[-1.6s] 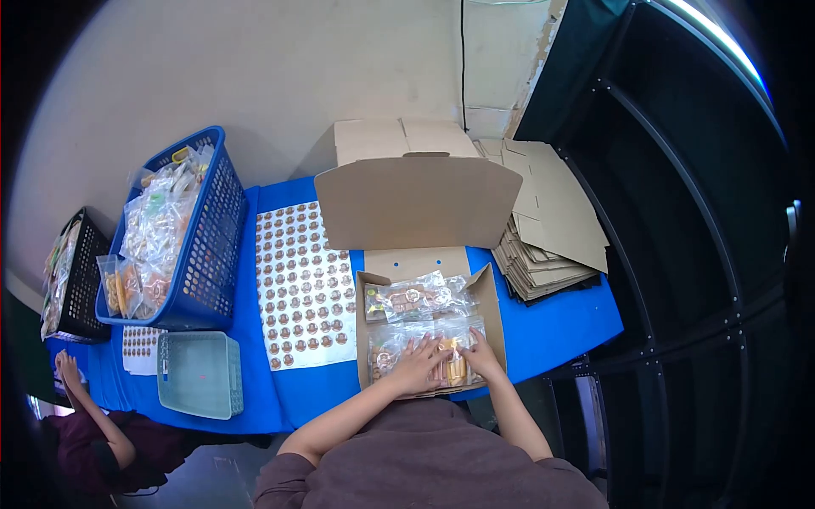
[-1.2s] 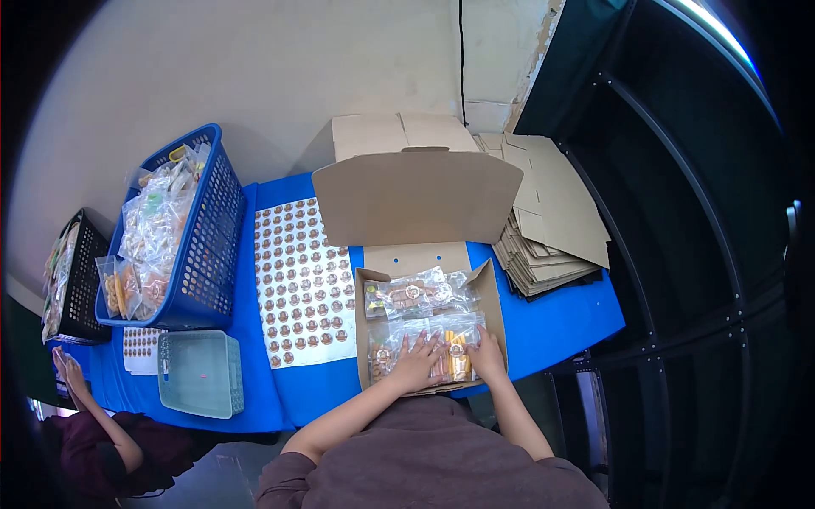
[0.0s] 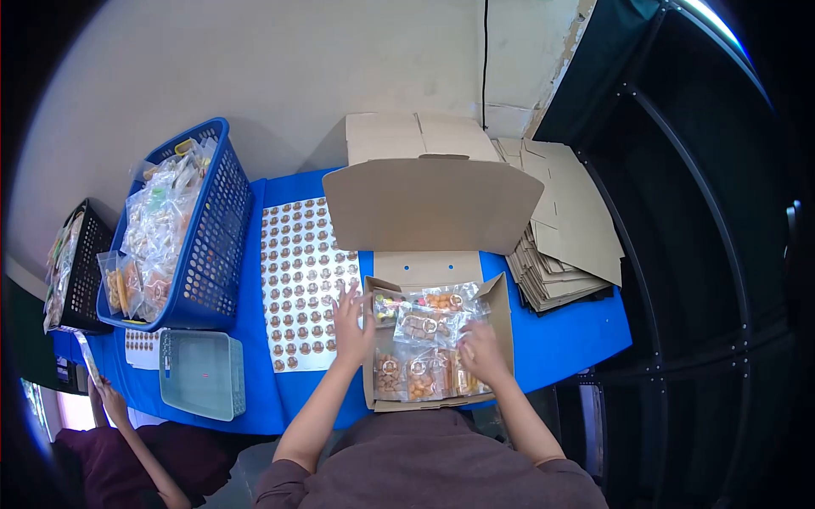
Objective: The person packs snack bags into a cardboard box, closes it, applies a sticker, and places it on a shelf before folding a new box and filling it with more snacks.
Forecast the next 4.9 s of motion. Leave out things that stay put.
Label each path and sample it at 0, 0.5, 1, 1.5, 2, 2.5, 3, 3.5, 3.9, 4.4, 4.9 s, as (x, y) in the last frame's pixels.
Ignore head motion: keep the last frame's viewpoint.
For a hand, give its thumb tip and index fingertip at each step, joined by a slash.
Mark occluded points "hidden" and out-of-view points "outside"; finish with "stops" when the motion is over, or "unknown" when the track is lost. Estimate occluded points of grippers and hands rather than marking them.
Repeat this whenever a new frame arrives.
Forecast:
cardboard mailer box with snacks: (436, 324) (439, 325) (433, 324) (434, 318) (432, 317) (430, 330) (436, 335) (429, 323) (430, 295) stops
left hand: (368, 314)/(368, 297) (385, 288)/(383, 274) (374, 279)/(371, 273) (378, 274)/(377, 266) (352, 261)/(351, 254) (371, 323)/(356, 291) (347, 374)/(347, 343) (382, 372)/(363, 346) (380, 341)/(368, 319) (369, 354)/(363, 339) (375, 361)/(367, 342)
right hand: (460, 353)/(455, 341) (497, 280)/(499, 275) (482, 262)/(475, 271) (511, 251)/(486, 255) (532, 253)/(496, 246) (484, 306)/(490, 288) (535, 334)/(521, 325) (497, 335)/(497, 322) (483, 317)/(500, 295) (441, 373)/(439, 328) (444, 364)/(432, 331)

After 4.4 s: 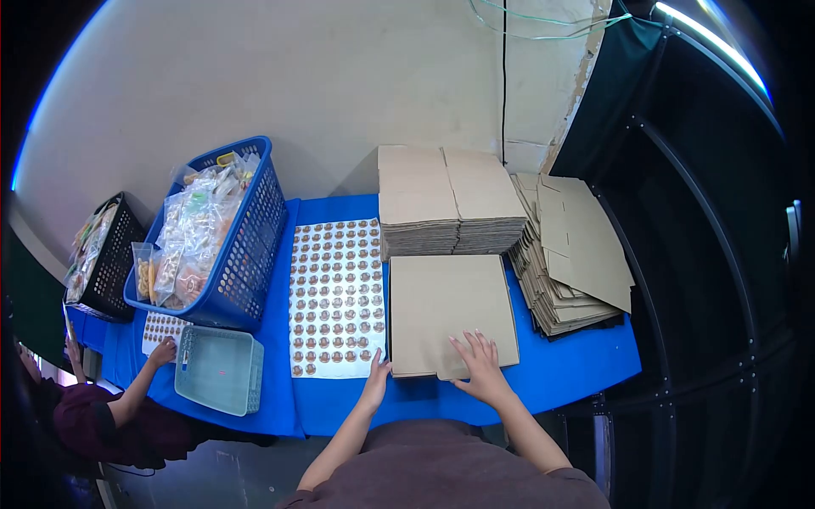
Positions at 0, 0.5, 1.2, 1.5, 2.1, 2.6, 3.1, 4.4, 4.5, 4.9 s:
round logo sticker: hidden hidden hidden (360, 355) (362, 356) (362, 357) (362, 356) (382, 350) (394, 357) (408, 378)
left hand: (387, 363)/(381, 351) (392, 370)/(386, 354) (388, 370)/(387, 357) (367, 366)/(359, 355) (367, 357)/(358, 351) (367, 359)/(359, 354) (367, 357)/(358, 354) (379, 356)/(377, 351) (389, 363)/(387, 359) (404, 382)/(399, 379)

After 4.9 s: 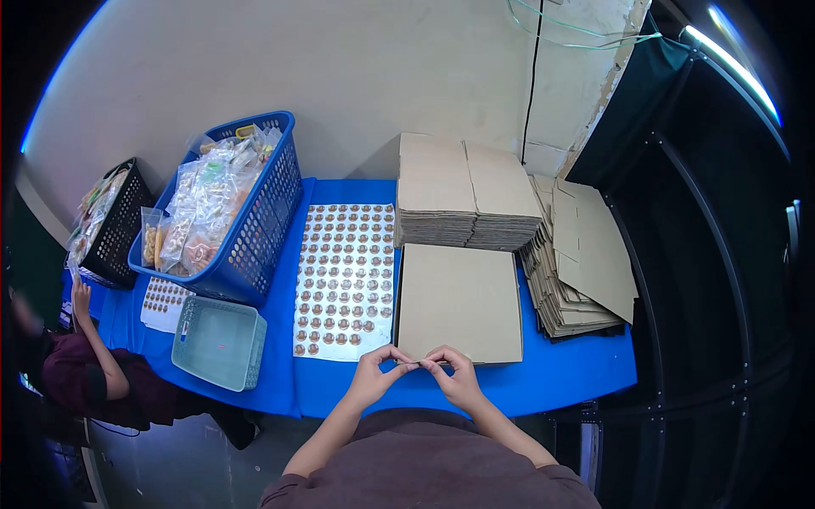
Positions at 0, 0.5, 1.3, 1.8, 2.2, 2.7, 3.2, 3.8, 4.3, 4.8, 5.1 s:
round logo sticker: (418, 364) (420, 355) (487, 339) (464, 362) stops
left hand: (413, 368)/(407, 365) (414, 364)/(412, 347) (422, 329)/(418, 304) (463, 340)/(468, 320) (465, 347)/(467, 320) (466, 354)/(468, 321) (467, 359)/(468, 321) (469, 368)/(468, 320) (462, 362)/(466, 319) stops
right hand: (425, 365)/(426, 364) (424, 365)/(425, 350) (493, 341)/(505, 341) (468, 364)/(480, 368) (468, 364)/(480, 365) (467, 365)/(478, 365) (467, 365)/(477, 366) (488, 357)/(499, 364) (464, 360)/(467, 384) (465, 355)/(460, 375) (460, 355)/(457, 373)

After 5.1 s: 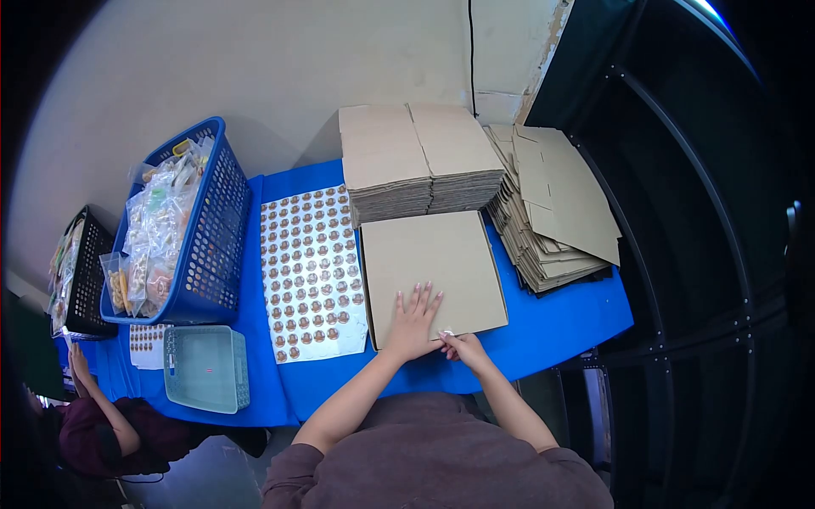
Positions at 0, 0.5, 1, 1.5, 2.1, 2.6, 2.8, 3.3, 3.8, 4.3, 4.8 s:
left hand: (444, 340)/(440, 293) (447, 338)/(439, 293) (443, 342)/(439, 294) (435, 346)/(450, 307) stops
right hand: (441, 331)/(442, 350) (451, 332)/(444, 351) (442, 334)/(443, 350) (448, 336)/(449, 357) (446, 340)/(458, 346) (453, 344)/(463, 350) (456, 349)/(466, 359) (441, 336)/(446, 361) (490, 329)/(486, 359) (478, 332)/(496, 306) (510, 305)/(507, 308)

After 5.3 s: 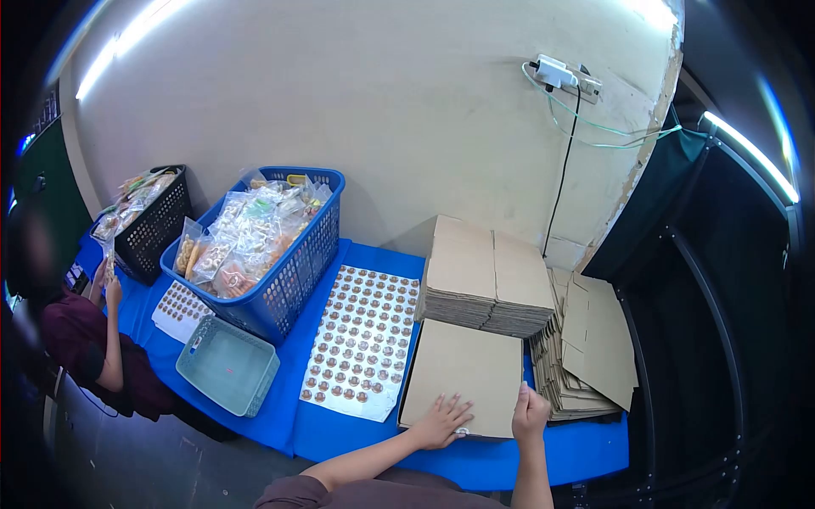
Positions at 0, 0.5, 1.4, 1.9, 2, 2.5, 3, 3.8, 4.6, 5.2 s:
cardboard mailer box with snacks: (465, 379) (465, 379) (465, 396) (458, 406) (454, 406) (488, 395) (679, 365) (737, 332) (718, 269) (708, 255)
right hand: (523, 386)/(522, 406) (482, 384)/(479, 392) (508, 405)/(522, 407) (517, 428)/(498, 425) (510, 437)/(495, 432) (545, 436)/(540, 421) (702, 441)/(701, 423) (776, 360)/(773, 360) (716, 284)/(729, 268) (711, 273)/(724, 257)

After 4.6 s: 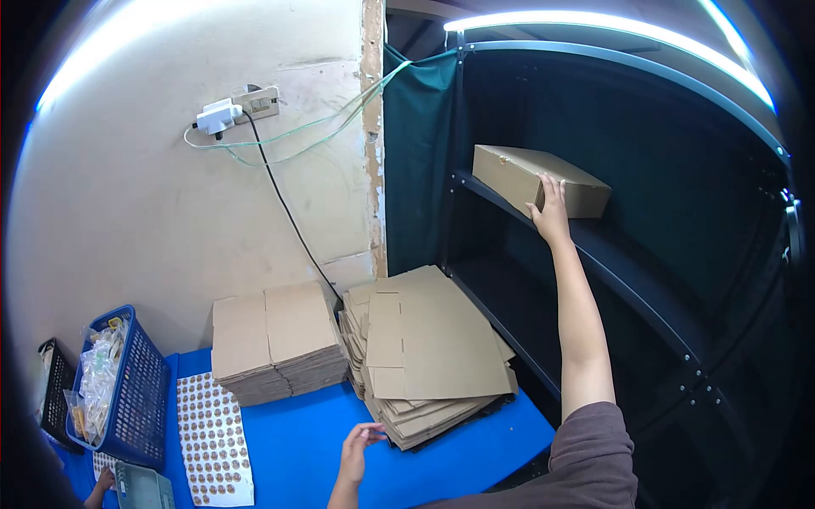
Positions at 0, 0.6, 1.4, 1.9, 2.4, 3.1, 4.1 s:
cardboard mailer box with snacks: (540, 182) (523, 174) stops
foldable cardboard box blank: (433, 337) (426, 338) (411, 353) (341, 335) (274, 436) (307, 476) (299, 466)
left hand: (365, 430)/(380, 426) (420, 407)/(421, 384) (404, 408)/(412, 399) (257, 446)/(258, 437) (192, 491)/(200, 483) outside/(257, 500) outside
right hand: (531, 204)/(541, 174) (521, 195)/(528, 166) (574, 353)/(568, 348) (509, 394)/(512, 379) (397, 446)/(399, 441) (385, 496)/(392, 477) (387, 490)/(402, 467)

